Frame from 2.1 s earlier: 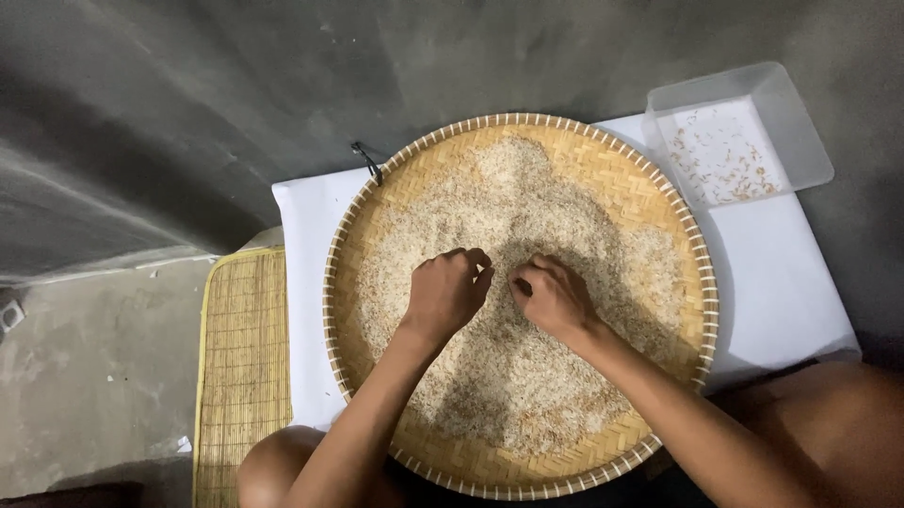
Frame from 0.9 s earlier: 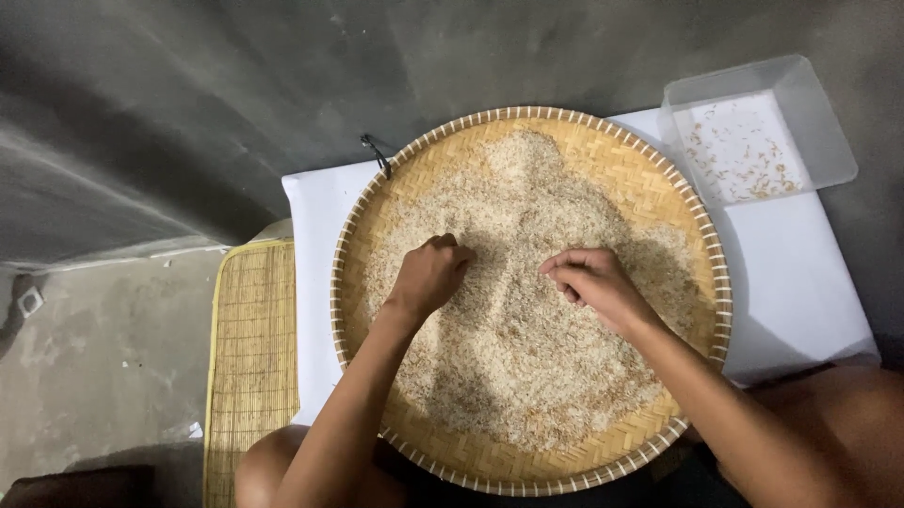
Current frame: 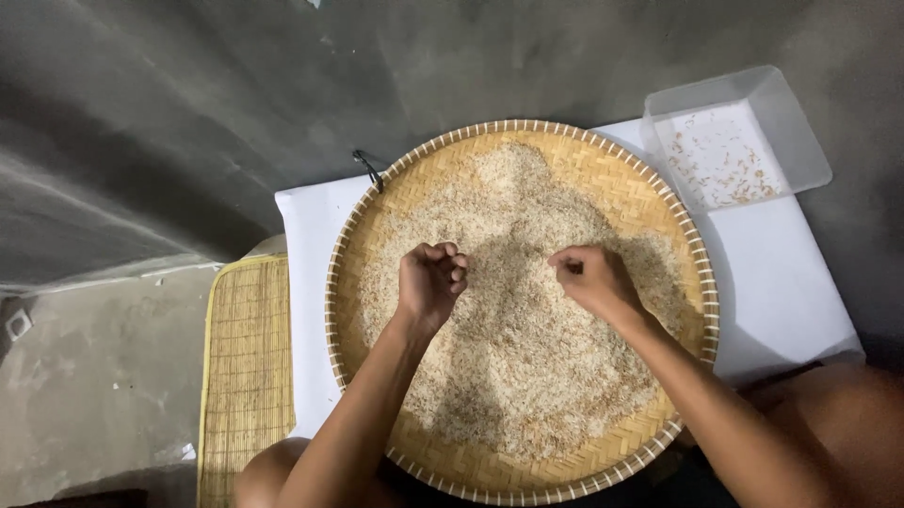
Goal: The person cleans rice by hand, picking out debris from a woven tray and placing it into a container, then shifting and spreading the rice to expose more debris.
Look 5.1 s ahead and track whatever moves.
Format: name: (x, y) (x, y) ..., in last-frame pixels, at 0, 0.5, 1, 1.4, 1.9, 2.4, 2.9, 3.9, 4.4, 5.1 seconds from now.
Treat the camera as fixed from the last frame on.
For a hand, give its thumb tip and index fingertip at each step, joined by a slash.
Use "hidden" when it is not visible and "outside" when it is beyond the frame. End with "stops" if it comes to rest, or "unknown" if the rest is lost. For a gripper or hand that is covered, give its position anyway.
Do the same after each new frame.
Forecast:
left hand: (443, 249)/(453, 245) (463, 253)/(474, 239) (462, 250)/(474, 237) (464, 250)/(476, 236) (469, 250)/(481, 235) (470, 251)/(483, 236) (471, 250)/(483, 235) (465, 251)/(477, 235) (457, 274)/(462, 275) (447, 329)/(453, 331)
right hand: (559, 271)/(547, 267) (568, 292)/(559, 291) (520, 281)/(517, 273) (537, 261)/(534, 260) (580, 300)/(574, 294) (584, 303)/(584, 308) (562, 301)/(559, 300) (512, 343)/(508, 339) (556, 294)/(549, 293) (554, 280)/(546, 279)

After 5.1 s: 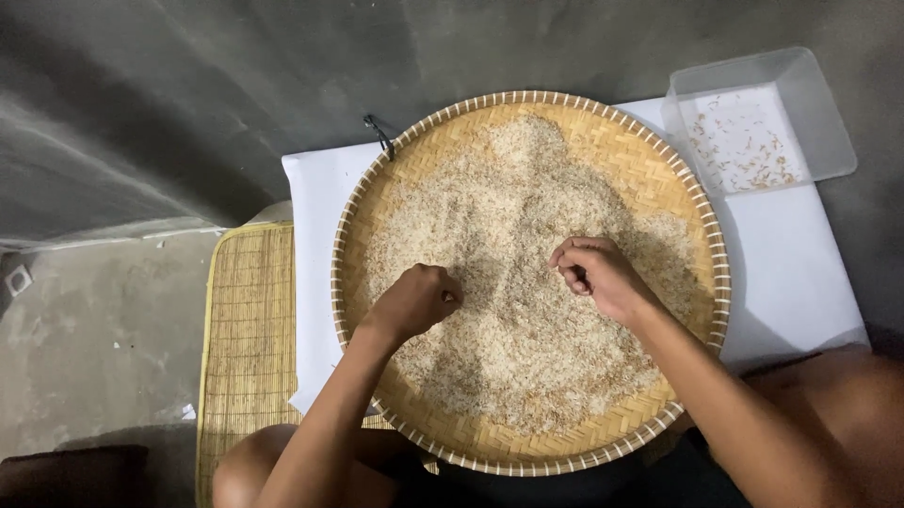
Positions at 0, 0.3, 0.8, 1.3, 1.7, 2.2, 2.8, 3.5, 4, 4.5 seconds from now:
left hand: (451, 305)/(457, 308) (454, 306)/(455, 310) (457, 212)/(469, 220) (462, 209)/(477, 215) stops
right hand: (562, 261)/(554, 259) (575, 248)/(566, 244) (557, 235)/(551, 230) (558, 228)/(554, 223) (594, 218)/(584, 218) (577, 247)/(574, 245) (587, 235)/(578, 231) (576, 243)/(571, 238) (575, 251)/(564, 245) (569, 251)/(564, 248)

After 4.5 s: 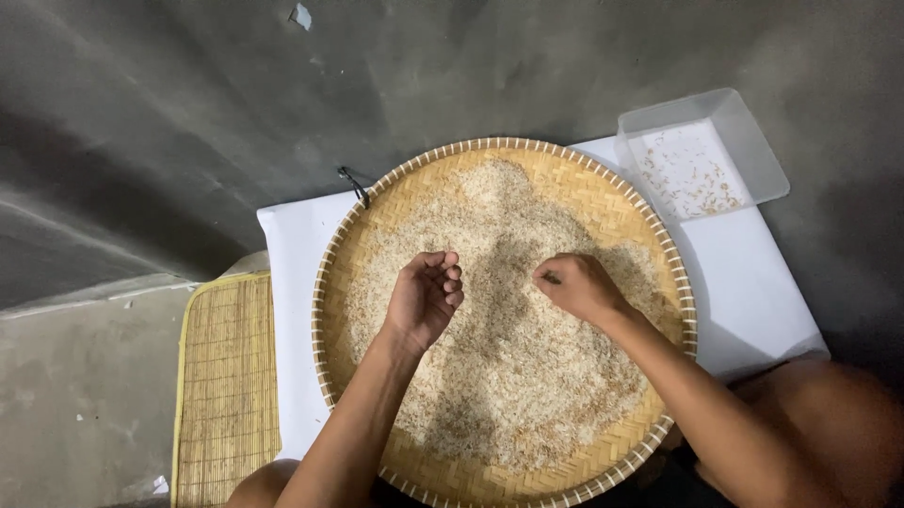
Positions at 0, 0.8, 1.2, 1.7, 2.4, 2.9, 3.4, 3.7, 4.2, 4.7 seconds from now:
left hand: (442, 253)/(456, 255) (480, 290)/(481, 285) (484, 291)/(483, 288) (437, 255)/(441, 259) (498, 267)/(503, 269) (501, 261)/(504, 261) (476, 230)/(483, 227) (493, 226)/(496, 221) (497, 222)/(496, 220) (482, 214)/(482, 226)
right hand: (541, 282)/(537, 280) (567, 265)/(563, 282) (560, 268)/(557, 284) (568, 262)/(564, 276) (575, 252)/(571, 265) (578, 249)/(572, 262) (572, 251)/(568, 264) (573, 249)/(568, 262) (572, 249)/(565, 262) (583, 239)/(573, 254)

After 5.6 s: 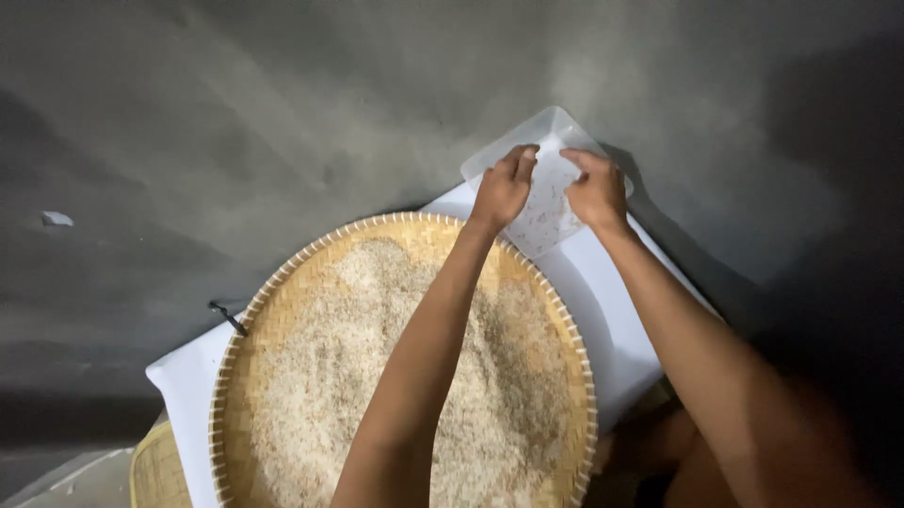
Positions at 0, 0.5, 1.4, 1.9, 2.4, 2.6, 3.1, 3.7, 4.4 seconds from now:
pile of rice grains: (398, 388) (398, 388) (401, 421) (409, 407) (405, 409) (402, 412) (398, 418) (406, 404) (406, 405)
left hand: (530, 151)/(536, 153) (461, 206)/(468, 189) (309, 401)/(312, 376) (351, 366)/(360, 352) (331, 365)/(347, 351) (345, 360)/(356, 343) (409, 485)/(388, 421) outside/(443, 457) (342, 447)/(327, 401)
right hand: (579, 182)/(561, 153) (533, 219)/(507, 206) (389, 354)/(397, 336) (402, 357)/(406, 346) (415, 339)/(405, 342) (399, 347)/(396, 343) (461, 455)/(412, 405) (478, 483)/(459, 459) (468, 370)/(442, 346)

